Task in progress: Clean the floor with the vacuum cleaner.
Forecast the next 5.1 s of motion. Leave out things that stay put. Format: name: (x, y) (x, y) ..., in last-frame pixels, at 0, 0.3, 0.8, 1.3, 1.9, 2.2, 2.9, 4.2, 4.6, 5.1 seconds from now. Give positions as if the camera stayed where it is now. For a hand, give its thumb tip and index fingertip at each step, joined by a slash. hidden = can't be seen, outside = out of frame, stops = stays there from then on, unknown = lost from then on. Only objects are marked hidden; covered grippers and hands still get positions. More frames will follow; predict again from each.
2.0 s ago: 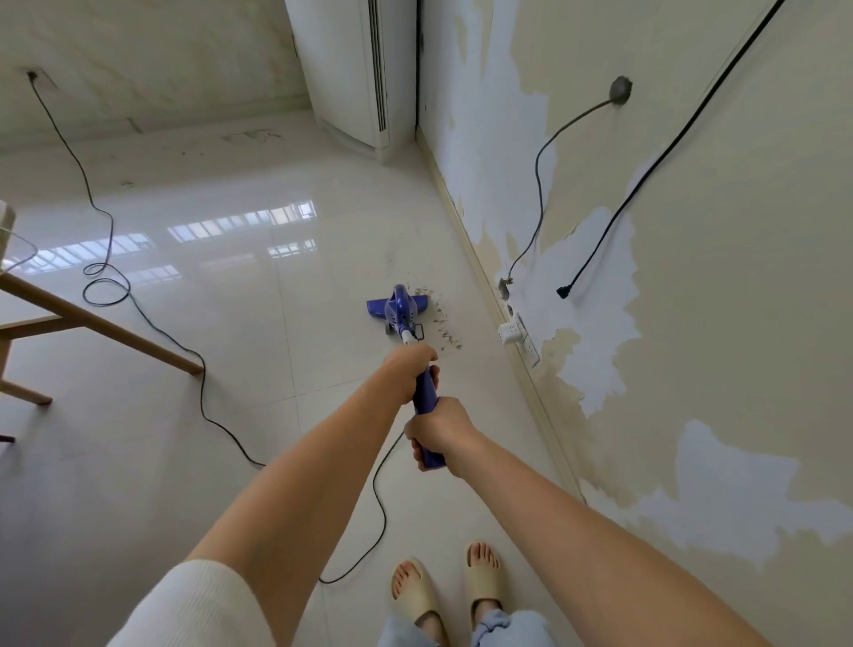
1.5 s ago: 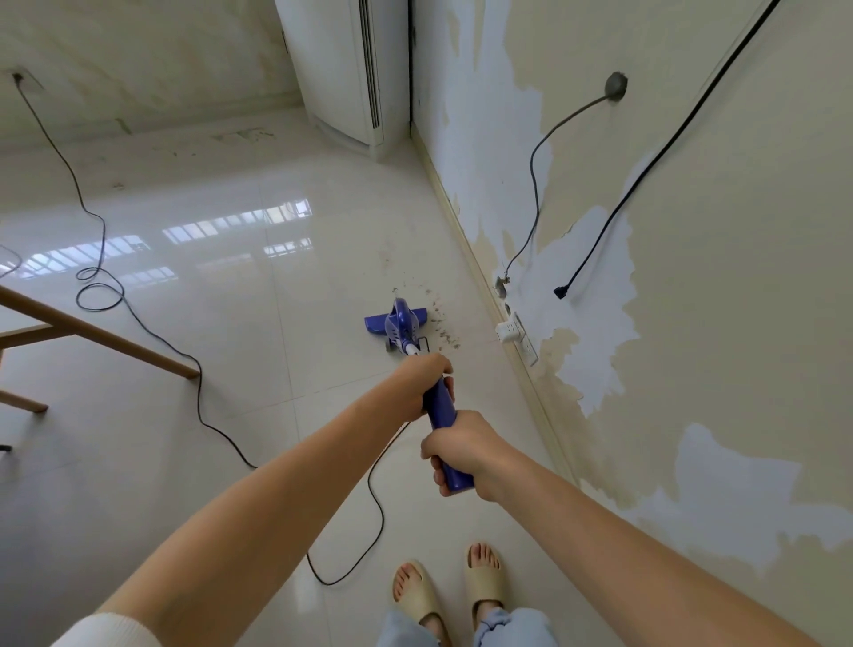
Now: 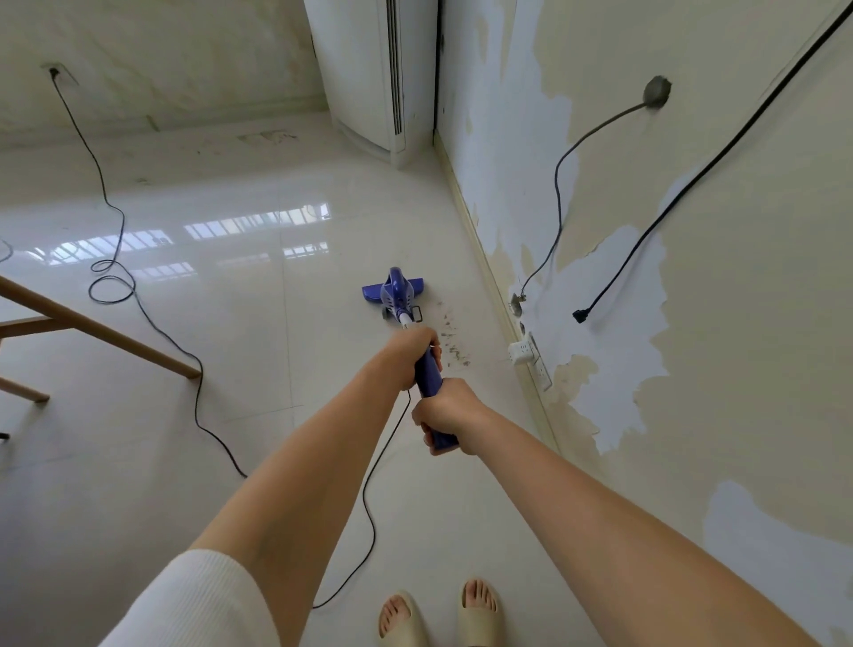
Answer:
blue corded stick vacuum cleaner: (404, 316) (412, 342) (412, 331) (438, 432) (455, 543) (444, 495) (459, 449) (469, 372) (491, 314) (507, 314)
left hand: (436, 350)/(435, 347) (446, 386)/(446, 381) (440, 369)/(440, 370) (505, 465)/(505, 461) (525, 604)/(531, 605) (478, 550)/(487, 554) (501, 497)/(500, 497) (516, 415)/(510, 415) (522, 367)/(522, 364) (518, 353)/(526, 352)
right hand: (425, 421)/(422, 406) (429, 471)/(427, 444) (429, 451)/(425, 433) (520, 576)/(515, 522) outside outside (462, 616)/(463, 586) (485, 511)/(490, 486) (514, 441)/(509, 426) (514, 428)/(510, 410)

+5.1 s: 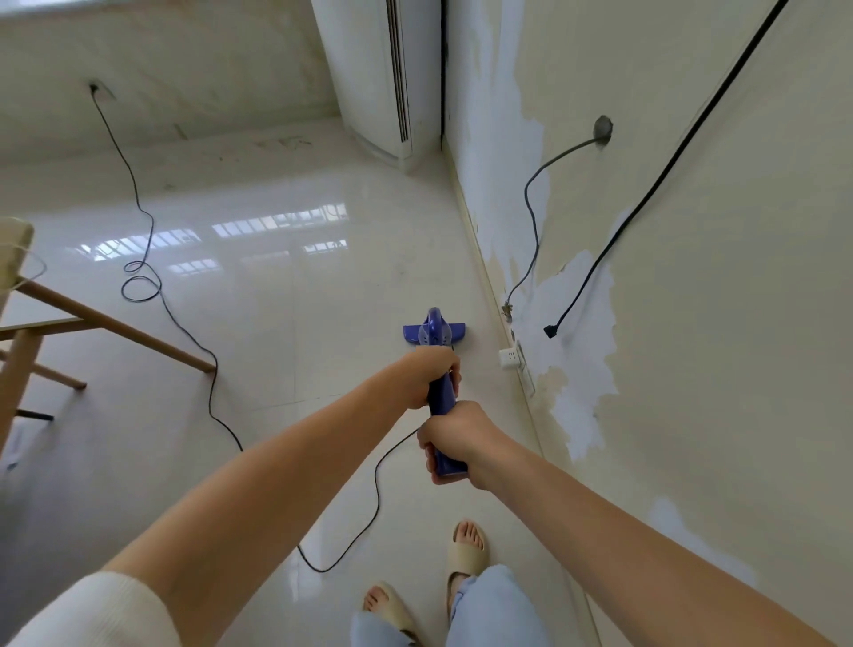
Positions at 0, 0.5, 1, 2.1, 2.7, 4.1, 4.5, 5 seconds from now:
blue corded stick vacuum cleaner: (437, 341) (439, 341) (459, 384) (437, 308) (400, 271) (400, 153) (405, 151) (409, 149)
left hand: (453, 374)/(457, 375) (457, 370)/(459, 373) (479, 384)/(475, 384) (459, 346)/(462, 344) (414, 308)/(413, 307) (419, 185)/(418, 184) (422, 182)/(421, 183) (424, 179)/(423, 176)
right hand: (429, 444)/(429, 428) (441, 449)/(438, 434) (449, 451)/(451, 427) (439, 409)/(441, 393) (387, 365)/(389, 355) (388, 210)/(392, 201) (401, 216)/(403, 206) (410, 216)/(409, 210)

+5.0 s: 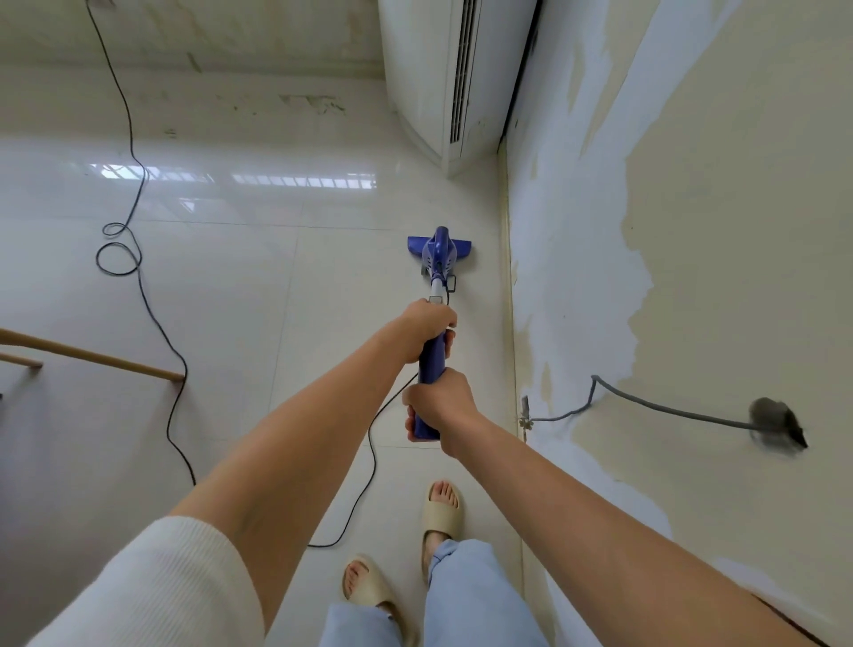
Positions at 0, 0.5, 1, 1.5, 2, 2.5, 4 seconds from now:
blue corded stick vacuum cleaner: (437, 284) (374, 413) (334, 495) (375, 363) (394, 283) (332, 369) (271, 310)
left hand: (450, 328)/(450, 324) (383, 440)/(385, 443) (377, 527)/(379, 530) (400, 393)/(400, 394) (410, 321)/(410, 318) (353, 406)/(355, 411) (314, 350)/(311, 344)
right hand: (413, 404)/(414, 389) (316, 570)/(320, 545) outside (360, 506)/(365, 488) (386, 403)/(386, 386) (338, 513)/(334, 495) (275, 441)/(279, 412)

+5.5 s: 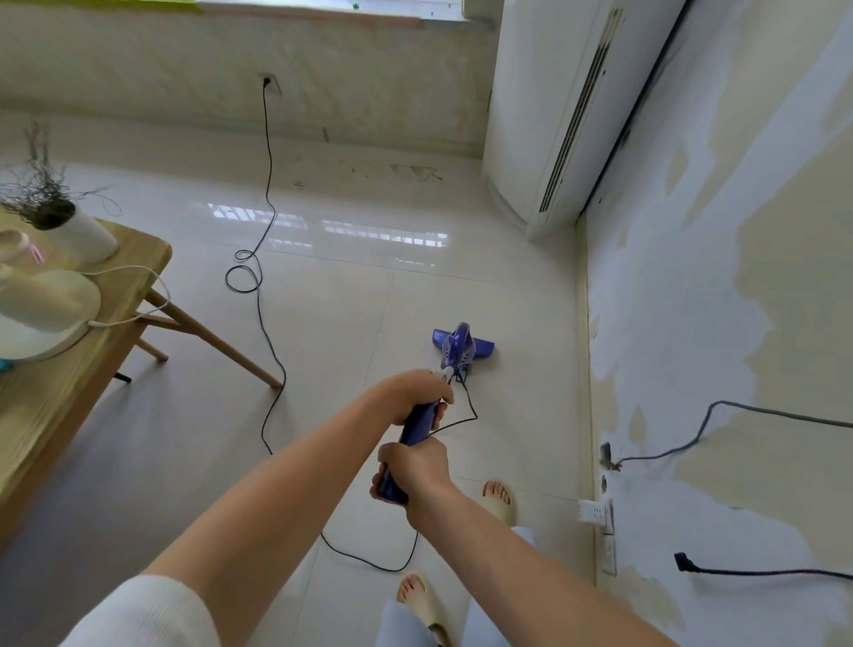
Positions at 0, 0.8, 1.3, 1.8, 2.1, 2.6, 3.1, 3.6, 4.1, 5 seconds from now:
blue corded stick vacuum cleaner: (450, 367) (521, 251) (537, 243) (523, 306) (494, 361) (497, 319) (550, 209) (578, 164) (573, 176) (541, 208)
left hand: (446, 401)/(447, 398) (516, 286)/(515, 281) (549, 286)/(552, 280) (531, 347)/(531, 342) (487, 396)/(487, 391) (487, 348)/(487, 349) (551, 241)/(547, 242) (572, 202)/(576, 196) (583, 210)/(584, 204) (532, 242)/(530, 241)
right hand: (385, 467)/(392, 451) (479, 318)/(485, 306) (537, 329)/(538, 319) (491, 390)/(496, 379) (418, 440)/(424, 430) (427, 392)/(434, 381) (518, 278)/(525, 267) (557, 216)/(562, 206) (569, 240)/(566, 236) (483, 259)/(489, 255)

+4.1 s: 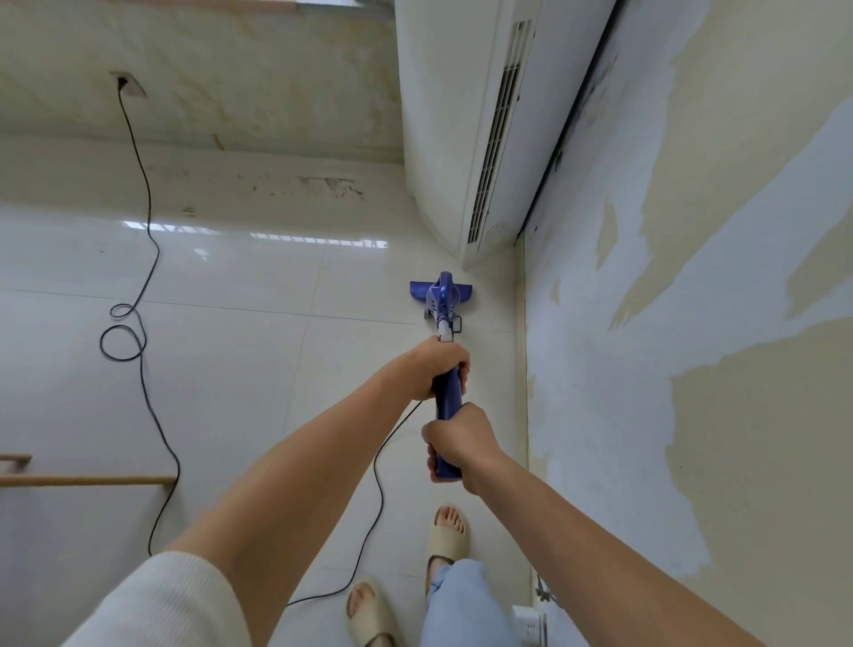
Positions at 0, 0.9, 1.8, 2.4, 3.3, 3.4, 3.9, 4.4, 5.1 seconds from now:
blue corded stick vacuum cleaner: (444, 324) (389, 396) (439, 330) (420, 350) (366, 407) (363, 412) (386, 345) (337, 235) (344, 157)
left hand: (461, 370)/(462, 364) (386, 435)/(383, 433) (446, 371)/(442, 367) (428, 386)/(429, 389) (410, 432)/(406, 438) (414, 429)/(409, 436) (434, 370)/(428, 368) (367, 260)/(365, 264) (370, 180)/(370, 181)
right hand: (432, 442)/(434, 422) (290, 513)/(305, 494) (382, 429)/(393, 416) (373, 463)/(377, 444) (384, 537)/(386, 514) (394, 538)/(390, 518) (418, 453)/(421, 429) (345, 321)/(345, 306) (362, 226)/(361, 218)

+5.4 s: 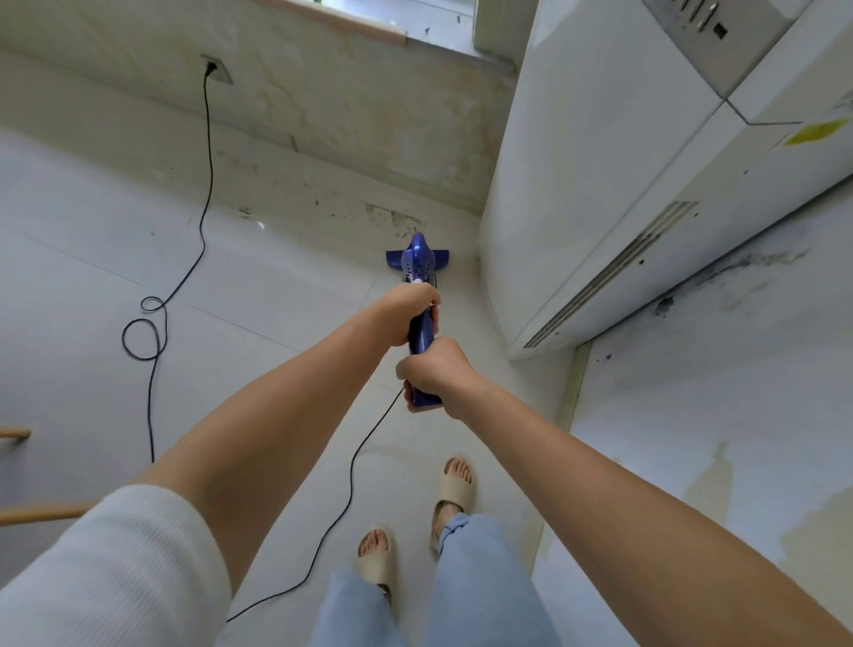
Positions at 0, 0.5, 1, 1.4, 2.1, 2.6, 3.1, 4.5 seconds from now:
blue corded stick vacuum cleaner: (420, 277) (427, 263) (430, 268) (430, 272) (444, 255) (452, 269) (448, 241) (482, 204)
left hand: (438, 306)/(438, 307) (448, 292)/(444, 294) (469, 306)/(468, 301) (462, 321)/(462, 316) (471, 302)/(470, 298) (473, 312)/(473, 305) (469, 288)/(467, 282) (514, 244)/(511, 243)
right hand: (408, 380)/(411, 360) (408, 366)/(412, 346) (453, 372)/(454, 352) (406, 376)/(418, 354) (422, 355)/(428, 337) (430, 371)/(436, 352) (416, 336)/(421, 319) (494, 292)/(492, 278)

